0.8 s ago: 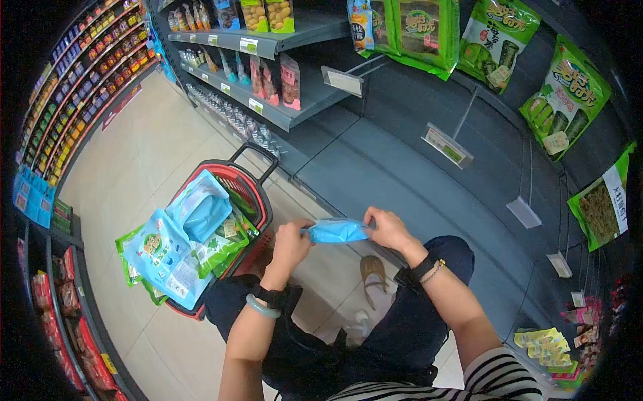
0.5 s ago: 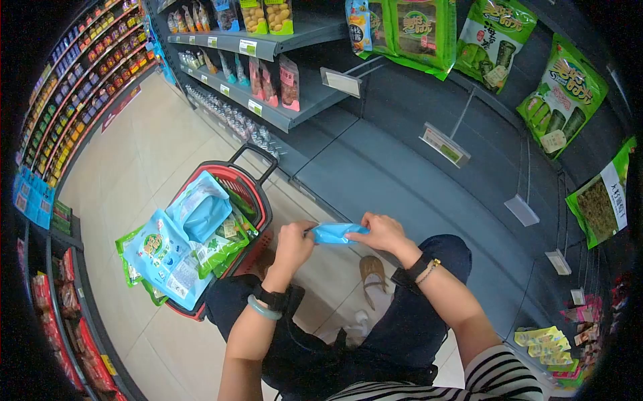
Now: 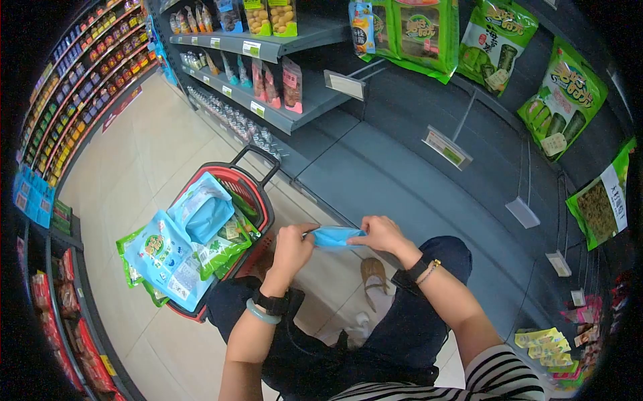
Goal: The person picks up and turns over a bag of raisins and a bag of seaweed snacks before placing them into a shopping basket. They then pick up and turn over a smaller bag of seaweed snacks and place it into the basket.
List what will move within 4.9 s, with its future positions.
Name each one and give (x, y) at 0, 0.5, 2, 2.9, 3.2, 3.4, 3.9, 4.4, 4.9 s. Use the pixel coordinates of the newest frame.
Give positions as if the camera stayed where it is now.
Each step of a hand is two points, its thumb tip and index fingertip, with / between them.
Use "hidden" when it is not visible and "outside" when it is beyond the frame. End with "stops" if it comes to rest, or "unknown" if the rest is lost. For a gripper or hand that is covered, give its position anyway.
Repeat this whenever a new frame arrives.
light blue seaweed snack pouch: (336, 238) (331, 217) (328, 214) (360, 183) stops
left hand: (308, 235)/(313, 225) (294, 223)/(300, 208) (280, 198)/(296, 202) (326, 170)/(329, 172) (335, 166)/(335, 166) (334, 172)/(333, 165) (344, 173)/(335, 162) (322, 174)/(311, 161) (205, 208)/(186, 189)
right hand: (349, 243)/(367, 235) (363, 205)/(361, 205) (372, 199)/(372, 210) (392, 189)/(390, 187) (386, 191)/(384, 191) (378, 195)/(378, 192) (380, 194)/(390, 183) (379, 198)/(390, 182) (301, 210)/(305, 198)

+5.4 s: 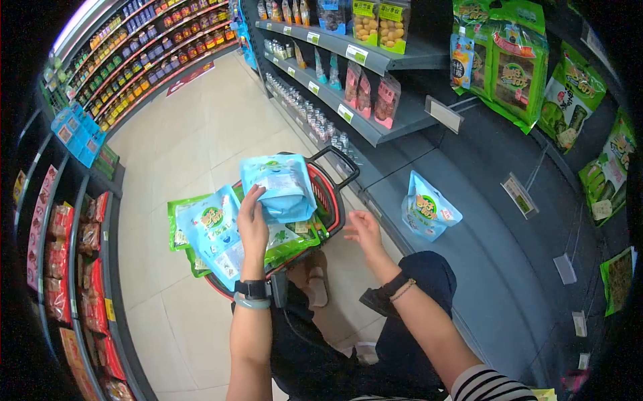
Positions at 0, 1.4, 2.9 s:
light blue seaweed snack pouch: (278, 186) (393, 183) (405, 238)
left hand: (258, 204)/(262, 189) (372, 192)/(378, 192) (389, 216)/(383, 216)
right hand: (351, 213)/(350, 212) (404, 266)/(429, 207) (426, 249)/(433, 243)

